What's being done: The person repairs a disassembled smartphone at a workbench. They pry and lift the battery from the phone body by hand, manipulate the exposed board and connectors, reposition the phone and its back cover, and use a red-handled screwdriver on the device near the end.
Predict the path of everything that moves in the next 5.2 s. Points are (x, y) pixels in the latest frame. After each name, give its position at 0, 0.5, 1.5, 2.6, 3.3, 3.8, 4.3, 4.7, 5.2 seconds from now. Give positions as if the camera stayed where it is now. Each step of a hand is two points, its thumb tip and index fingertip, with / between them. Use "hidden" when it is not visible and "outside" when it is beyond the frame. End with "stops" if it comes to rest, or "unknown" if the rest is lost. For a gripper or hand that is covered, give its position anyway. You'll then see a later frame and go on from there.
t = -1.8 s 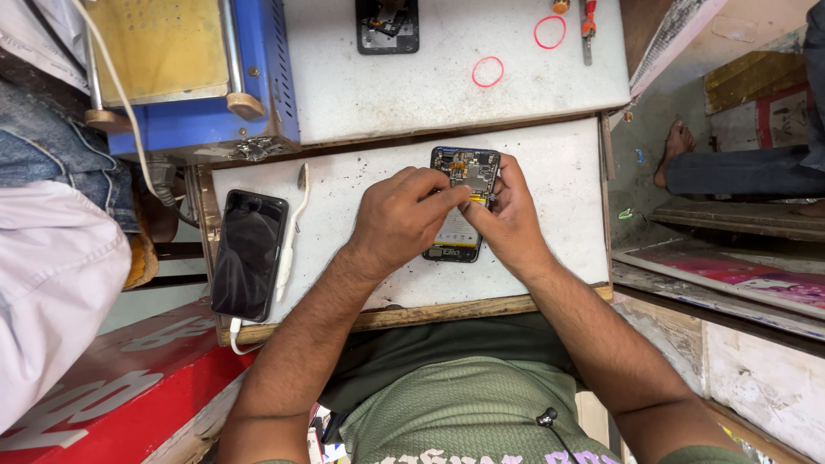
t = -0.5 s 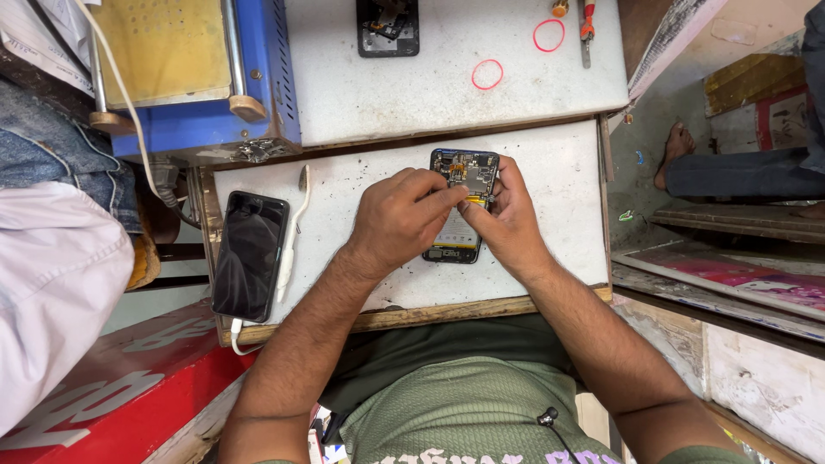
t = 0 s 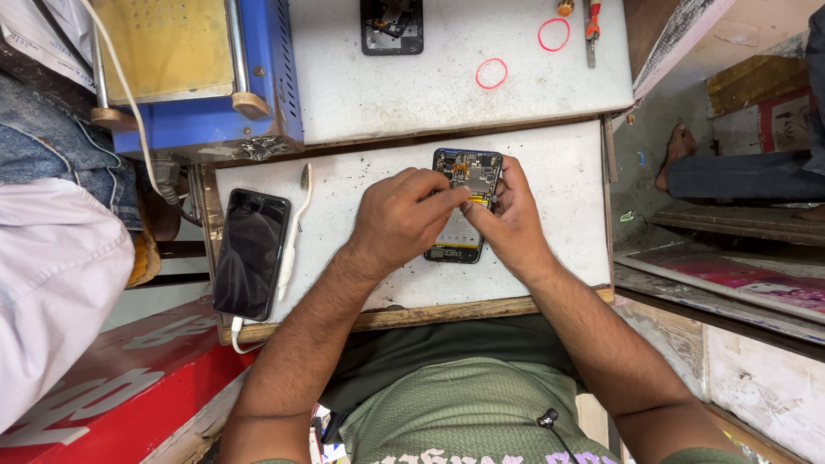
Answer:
opened smartphone with exposed battery and board: (462, 208) (463, 206) (436, 188) (466, 172) (464, 176) stops
left hand: (449, 202)/(464, 188) (446, 196)/(450, 183) (401, 157)/(407, 166) (468, 195)/(468, 175) (467, 196)/(468, 180) (466, 196)/(466, 184) stops
right hand: (466, 202)/(477, 169) (468, 203)/(479, 168) (463, 208)/(466, 170) (485, 189)/(504, 155) (483, 192)/(499, 161) stops

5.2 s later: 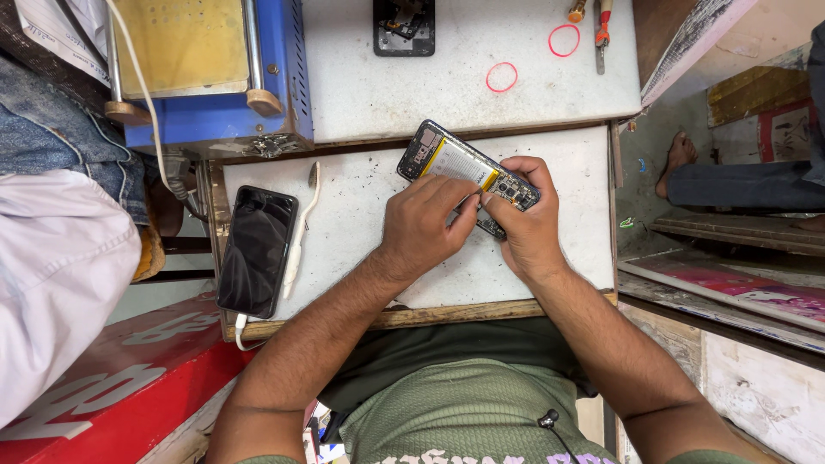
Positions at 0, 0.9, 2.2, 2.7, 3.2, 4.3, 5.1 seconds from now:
opened smartphone with exposed battery and board: (468, 180) (469, 181) (466, 178) (460, 177) (454, 205) (493, 196) (482, 198)
left hand: (473, 200)/(471, 191) (475, 199)/(472, 187) (470, 196)/(470, 186) (276, 142)/(246, 134) (451, 214)/(450, 173) (483, 206)/(472, 187) (476, 188)/(464, 189)
right hand: (485, 197)/(504, 167) (487, 197)/(504, 168) (485, 195)/(502, 165) (483, 193)/(497, 155) (480, 189)/(489, 143) (503, 191)/(516, 157) (501, 187)/(500, 152)

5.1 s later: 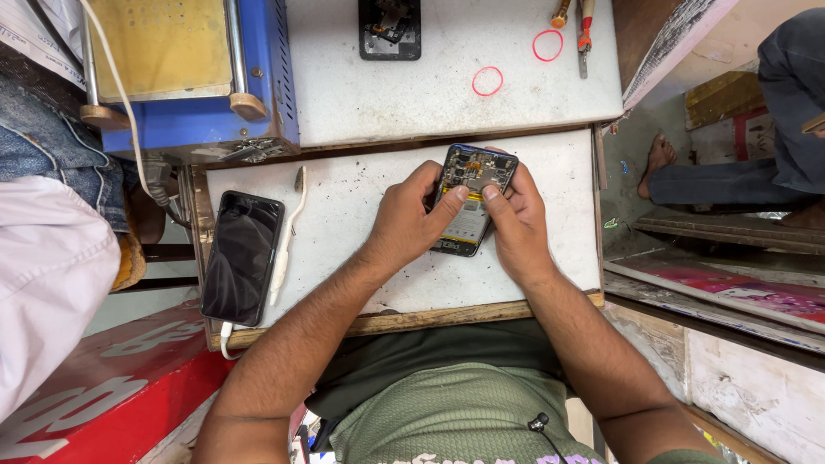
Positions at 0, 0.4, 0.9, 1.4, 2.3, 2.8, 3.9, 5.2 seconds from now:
opened smartphone with exposed battery and board: (469, 201) (466, 201) (465, 200) (464, 203) (462, 200) (461, 202) (469, 201) (421, 222)
left hand: (464, 191)/(452, 192) (462, 190)/(446, 192) (464, 191)/(448, 186) (464, 192)/(448, 187) (463, 191)/(449, 180) (457, 188)/(451, 181) (465, 190)/(450, 176) (448, 252)/(443, 237)
right hand: (489, 190)/(487, 155) (489, 194)/(483, 158) (495, 192)/(481, 159) (510, 188)/(487, 151) (512, 184)/(484, 149) (511, 186)/(485, 150) (515, 187)/(487, 149) (520, 180)/(529, 142)

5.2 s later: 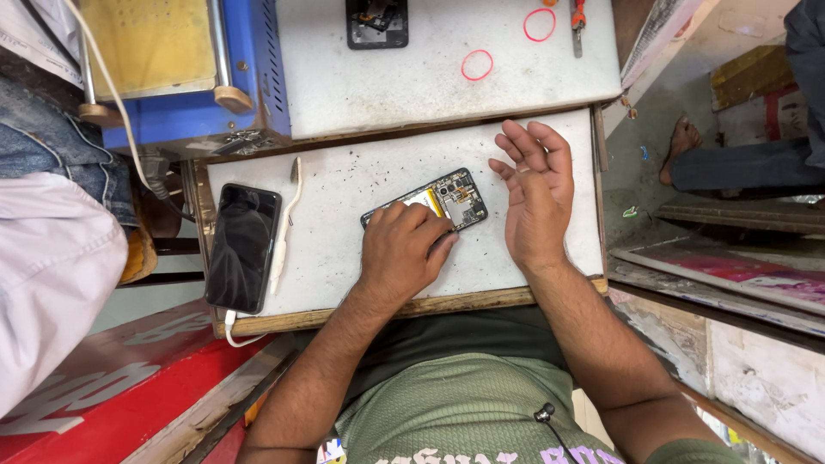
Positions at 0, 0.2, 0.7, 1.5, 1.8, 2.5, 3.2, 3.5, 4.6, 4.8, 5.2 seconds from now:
left hand: (452, 242)/(446, 228) (445, 225)/(445, 214) (439, 233)/(453, 222) (429, 245)/(442, 227) (434, 243)/(444, 225) (438, 246)/(445, 220) (439, 246)/(446, 225) (439, 249)/(447, 227) (448, 251)/(447, 223) stops
right hand: (523, 168)/(532, 128) (519, 166)/(526, 131) (521, 166)/(524, 135) (516, 167)/(517, 142) (516, 168)/(517, 142) (516, 170)/(514, 143) (514, 172)/(510, 149) (515, 172)/(510, 150) (510, 171)/(500, 157) (508, 172)/(497, 160) (505, 176)/(493, 163)

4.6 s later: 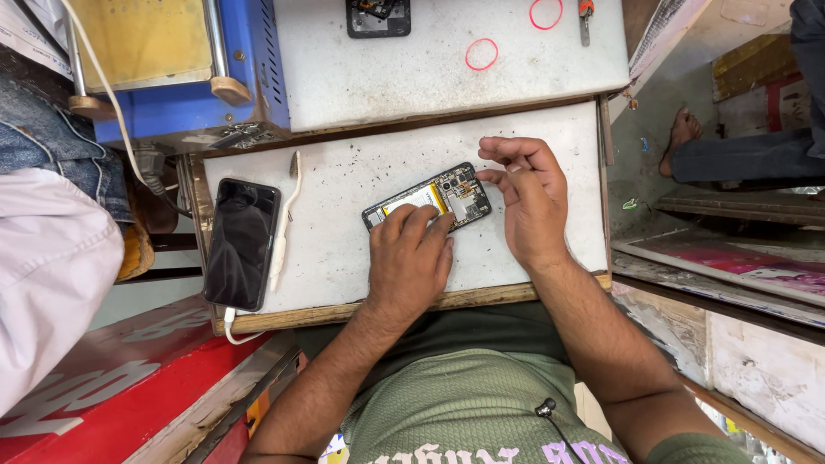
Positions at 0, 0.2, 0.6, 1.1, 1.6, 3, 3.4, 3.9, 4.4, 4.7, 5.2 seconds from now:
left hand: (449, 245)/(449, 216) (451, 242)/(446, 217) (449, 244)/(449, 217) (452, 252)/(446, 218) (464, 261)/(449, 220) (440, 237)/(443, 212) (438, 252)/(445, 222) (444, 250)/(448, 218) stops
right hand: (512, 164)/(502, 150) (510, 165)/(500, 152) (507, 169)/(495, 155) (505, 167)/(494, 154) (504, 167)/(488, 157) (487, 187)/(465, 170) (489, 243)/(465, 221) (484, 247)/(459, 221) (477, 242)/(466, 221) (481, 239)/(470, 220) (487, 245)/(466, 223)

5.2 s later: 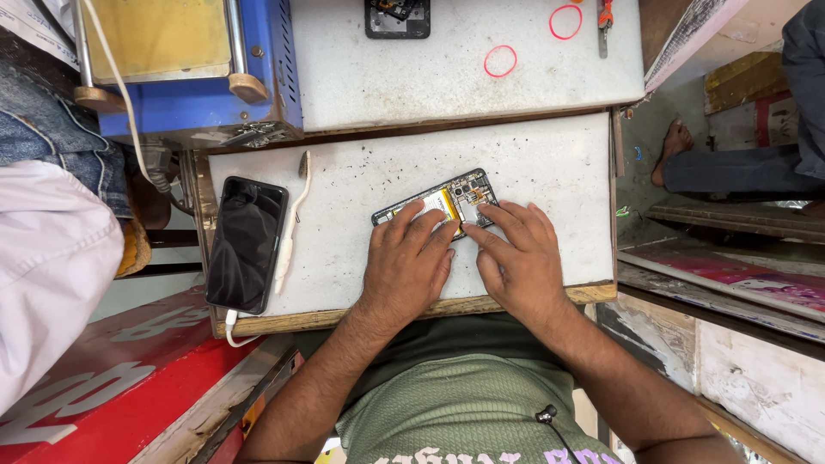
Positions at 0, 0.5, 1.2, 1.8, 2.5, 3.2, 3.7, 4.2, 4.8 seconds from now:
left hand: (449, 255)/(453, 224) (449, 255)/(456, 225) (448, 251)/(451, 227) (447, 250)/(450, 227) (447, 252)/(450, 231) (449, 251)/(452, 231) (433, 250)/(436, 230) (410, 267)/(399, 211) (406, 263)/(394, 214)
right hand: (488, 250)/(469, 227) (487, 247)/(470, 228) (486, 244)/(470, 224) (482, 248)/(468, 227) (468, 263)/(471, 248) (461, 275)/(484, 267) (460, 284)/(481, 277) (456, 275)/(484, 276) (472, 277)/(484, 272)

